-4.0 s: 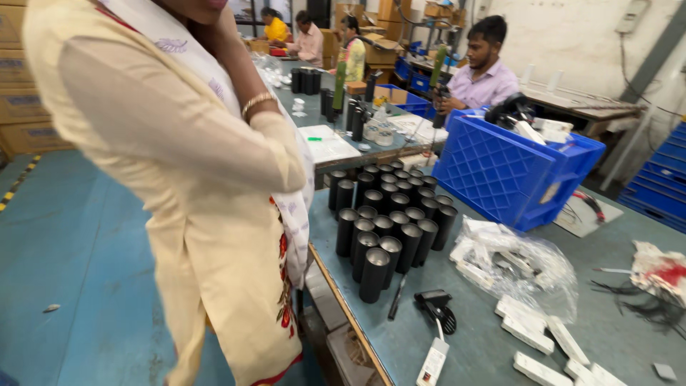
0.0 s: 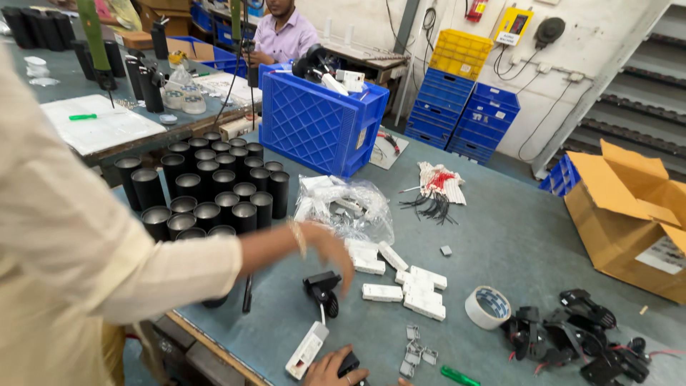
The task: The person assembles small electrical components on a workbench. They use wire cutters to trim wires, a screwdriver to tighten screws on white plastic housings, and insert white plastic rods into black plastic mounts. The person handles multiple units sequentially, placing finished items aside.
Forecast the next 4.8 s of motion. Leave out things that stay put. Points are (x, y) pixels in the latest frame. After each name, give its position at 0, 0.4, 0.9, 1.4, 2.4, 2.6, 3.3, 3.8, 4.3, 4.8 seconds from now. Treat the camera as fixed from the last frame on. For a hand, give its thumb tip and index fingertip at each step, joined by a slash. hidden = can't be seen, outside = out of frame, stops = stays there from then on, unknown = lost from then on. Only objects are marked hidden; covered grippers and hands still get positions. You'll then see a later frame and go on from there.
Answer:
black plastic track mount: (349, 367) (355, 374) (347, 373) (346, 377) (351, 381) (350, 380) (352, 379) (348, 377) (352, 377) (341, 371)
left hand: (354, 379)/(365, 371) outside/(361, 367) outside/(358, 367) outside/(358, 366) outside/(361, 371) outside/(360, 370) outside/(361, 368) outside/(359, 368) outside/(360, 366) outside
right hand: outside/(375, 384) outside/(375, 385) outside outside outside outside outside (403, 380)/(390, 378) outside outside

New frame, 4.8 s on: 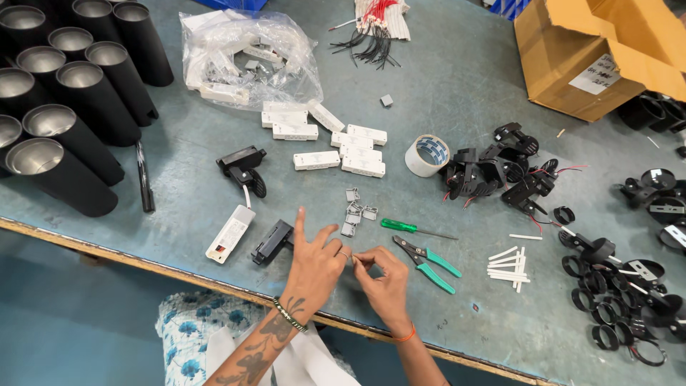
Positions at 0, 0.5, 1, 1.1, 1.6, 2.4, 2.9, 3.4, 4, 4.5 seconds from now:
black plastic track mount: (274, 242) (259, 248) (267, 240) (270, 240) (284, 234) (290, 235) (272, 236) (273, 245) (290, 239) (295, 232)
white rectangular driver housing: (316, 161) (316, 161) (316, 161) (316, 161) hidden hidden (305, 159) (365, 268) (362, 272) (374, 272)
left hand: (341, 256)/(342, 252) (328, 262)/(331, 256) (334, 261)/(336, 257) (334, 259)/(337, 255) (341, 257)/(342, 255) (339, 249)/(341, 247) (330, 253)/(328, 252) (327, 262)/(328, 261) (346, 268)/(348, 266) (350, 267)/(349, 264)
right hand: (356, 262)/(356, 255) (347, 260)/(344, 257) (349, 259)/(347, 256) (350, 259)/(349, 256) (358, 260)/(358, 257) (353, 259)/(352, 259) (305, 171)/(290, 147) (376, 279)/(382, 260) (361, 275)/(361, 270) (401, 220)/(399, 206)

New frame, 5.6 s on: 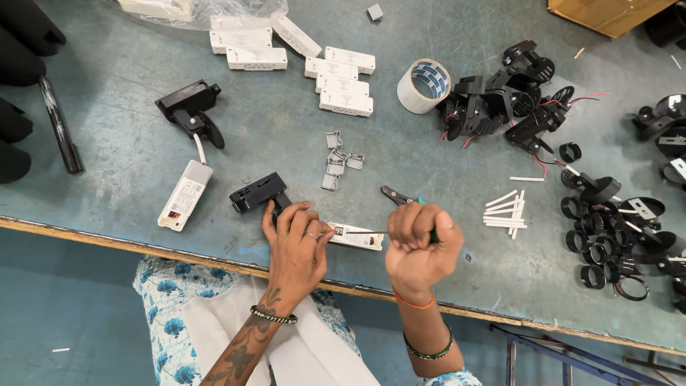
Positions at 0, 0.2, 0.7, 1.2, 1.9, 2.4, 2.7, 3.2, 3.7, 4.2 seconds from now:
black plastic track mount: (260, 194) (262, 194) (262, 194) (263, 193) (278, 186) stops
green-handled screwdriver: (407, 232) (400, 232) (395, 234) (392, 232) (400, 238) (393, 238) (392, 238) (391, 238) (389, 238) (390, 245)
right hand: (447, 217)/(424, 244) (433, 216)/(415, 244) (426, 220)/(410, 246) (417, 217)/(408, 246) (426, 226)/(418, 256) (412, 226)/(410, 256) (410, 226)/(409, 256) (406, 228)/(408, 258) (401, 227)/(404, 255) (349, 235)/(352, 226)

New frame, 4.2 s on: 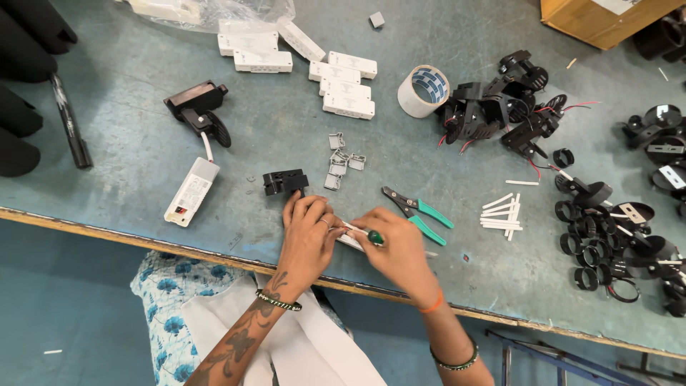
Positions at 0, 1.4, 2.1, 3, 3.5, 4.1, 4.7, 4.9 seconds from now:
black plastic track mount: (286, 184) (272, 191) (279, 178) (282, 179) (284, 178) (283, 178) (289, 181) (290, 181)
green-handled screwdriver: (391, 242) (383, 256) (383, 254) (401, 226) (396, 227) (392, 227) (395, 232) (394, 233)
right hand: (352, 231)/(355, 224) (338, 249)/(350, 227) (337, 248)/(354, 232) (438, 202)/(416, 235) (426, 205)/(409, 237) (415, 208)/(405, 240) (419, 215)/(412, 247) (415, 216)/(411, 246)

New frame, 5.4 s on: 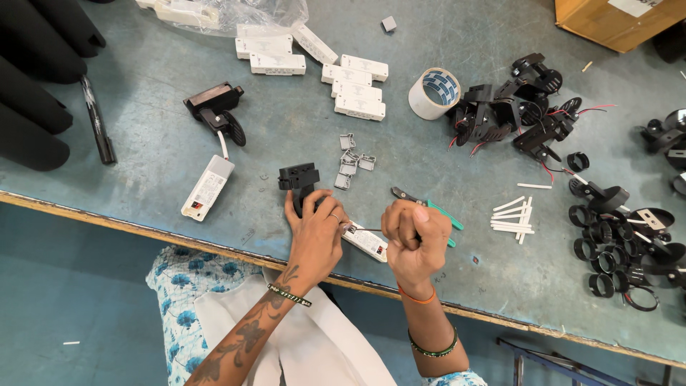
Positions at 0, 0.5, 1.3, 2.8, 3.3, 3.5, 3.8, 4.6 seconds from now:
black plastic track mount: (299, 180) (295, 181) (303, 175) (318, 174) (306, 182) (301, 186) (295, 190) (301, 187)
green-handled screwdriver: (401, 231) (397, 228) (406, 226) (427, 165) (439, 135) stops
small gray terminal cover: (367, 162) (367, 162) (367, 162) (367, 162) (343, 164) (343, 193) (343, 234) (366, 237)
right hand: (420, 213)/(418, 243) (417, 209)/(415, 240) (424, 207)/(415, 239) (392, 162)/(400, 157) (345, 178)/(338, 163) (332, 218)/(330, 216) (349, 245)/(347, 225) (347, 247)/(349, 221)

